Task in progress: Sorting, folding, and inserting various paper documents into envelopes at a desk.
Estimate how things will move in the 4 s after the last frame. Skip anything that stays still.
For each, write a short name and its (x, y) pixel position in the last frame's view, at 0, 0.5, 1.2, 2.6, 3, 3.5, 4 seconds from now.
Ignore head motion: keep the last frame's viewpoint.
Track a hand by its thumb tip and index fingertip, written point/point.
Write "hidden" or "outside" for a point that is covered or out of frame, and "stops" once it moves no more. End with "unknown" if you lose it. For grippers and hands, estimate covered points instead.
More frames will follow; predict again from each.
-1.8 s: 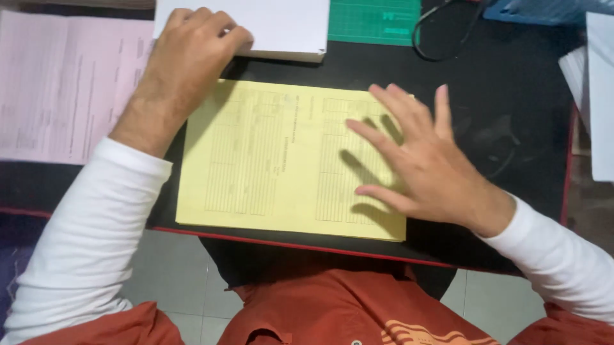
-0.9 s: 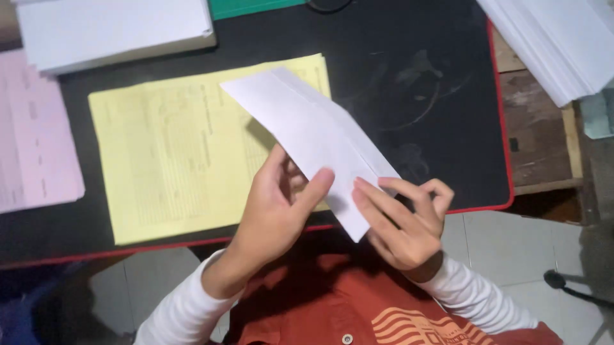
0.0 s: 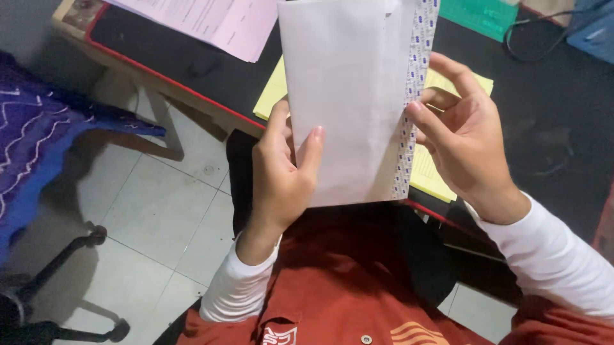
white envelope: (353, 101) (367, 99) (363, 53) outside outside outside outside
lilac-pink form with printed table: hidden hidden (473, 65) (528, 92) (520, 96) stops
left hand: (320, 132)/(314, 114) (324, 137)/(332, 108) (316, 64)/(327, 35) (361, 30)/outside (368, 31)/outside (372, 24)/outside outside
right hand: (410, 108)/(421, 68) (400, 107)/(405, 84) (521, 51)/(515, 67) (553, 89)/(551, 83) (546, 90)/(543, 86) stops

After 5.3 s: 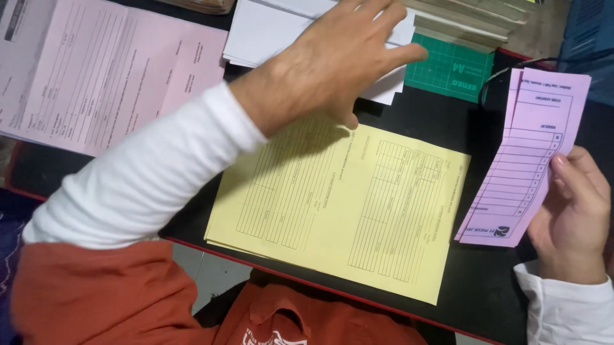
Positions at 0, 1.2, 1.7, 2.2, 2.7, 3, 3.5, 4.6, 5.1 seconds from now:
white envelope: (302, 40) (318, 47) (218, 45) stops
lilac-pink form with printed table: (523, 158) (505, 170) (485, 172) (411, 283) (370, 237) (380, 204) (307, 143) (69, 95) (79, 84)
left hand: (347, 128)/(414, 46) (366, 104)/(385, 24) (327, 113)/(323, 46) (377, 243)/(388, 214) (327, 227)/(335, 198) (314, 204)/(319, 186) (206, 146)/(220, 145) outside outside
right hand: (558, 160)/(554, 155) (539, 165)/(531, 145) (511, 183)/(517, 149) (431, 236)/(406, 194) (440, 238)/(426, 196) (479, 224)/(438, 160) (357, 156)/(335, 113) (146, 111)/(151, 26) (130, 171)/(111, 101)

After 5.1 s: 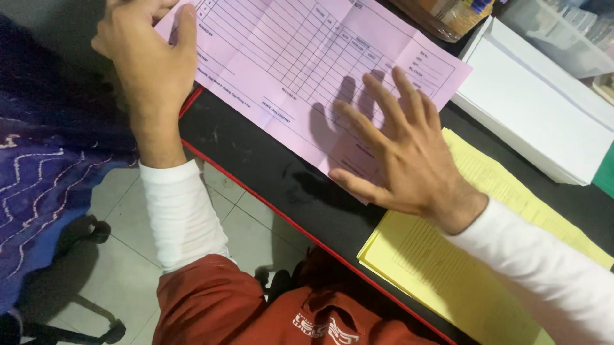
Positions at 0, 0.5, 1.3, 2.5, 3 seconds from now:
left hand: (186, 7)/(176, 21) (182, 14)/(182, 3) (207, 25)/(192, 6) (189, 20)/(181, 16) (268, 83)/(288, 42)
right hand: (335, 176)/(343, 98) (330, 183)/(340, 92) (322, 191)/(331, 98) (328, 176)/(337, 94) (326, 176)/(341, 93)

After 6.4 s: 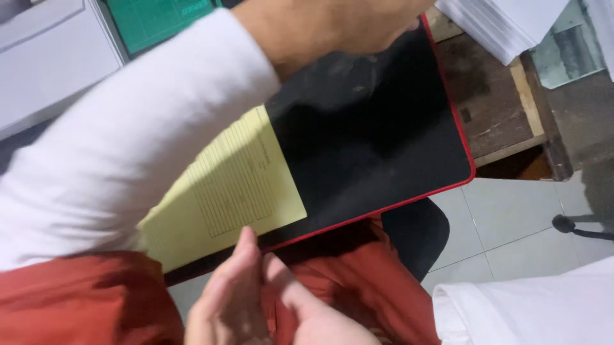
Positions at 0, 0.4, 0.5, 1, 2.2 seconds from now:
white envelope: (518, 17) outside outside (130, 269) outside
right hand: (252, 248)/(252, 244) (383, 227)/(386, 215) (399, 212)/(386, 201) (411, 148)/(355, 152) (156, 222)/(163, 176)

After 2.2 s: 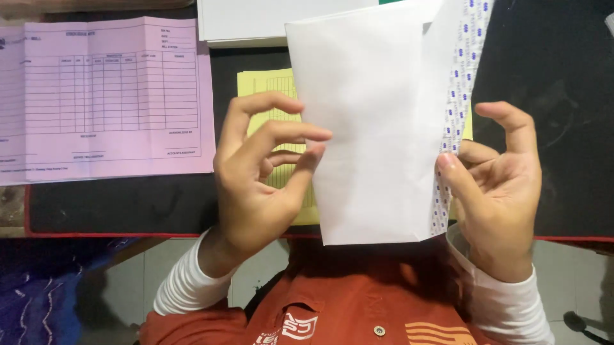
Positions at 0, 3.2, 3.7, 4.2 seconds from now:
white envelope: (379, 125) outside hidden hidden
left hand: (316, 142)/(321, 135) (325, 75)/(274, 21) unknown

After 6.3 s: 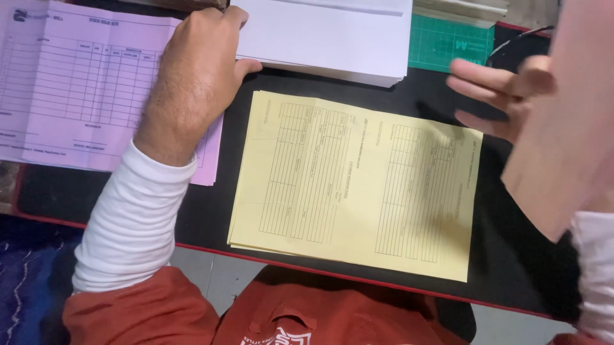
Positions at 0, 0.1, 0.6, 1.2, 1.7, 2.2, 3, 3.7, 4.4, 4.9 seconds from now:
white envelope: (321, 34) (322, 34) (309, 31) (285, 47) stops
pale pink folded form: (571, 115) (519, 91) (431, 89) (414, 110) (389, 134) (383, 151) (387, 160) (399, 136) (396, 146) (400, 131)
left hand: (258, 72)/(237, 29) (257, 70)/(236, 32) (253, 71)/(236, 38) (335, 129)/(332, 64) (342, 136)/(354, 121) (363, 189)/(378, 157) (358, 185)/(385, 153) (359, 170)/(350, 175) (358, 162)/(323, 164) (351, 145)/(329, 156)
right hand: (556, 66)/(537, 91) (503, 48)/(497, 67) (440, 33)/(441, 68) (461, 93)/(464, 106) (424, 152)/(418, 143) (412, 156)/(406, 138) (397, 156)/(375, 140) (432, 140)/(387, 125) (409, 170)/(391, 139) (419, 158)/(408, 151)

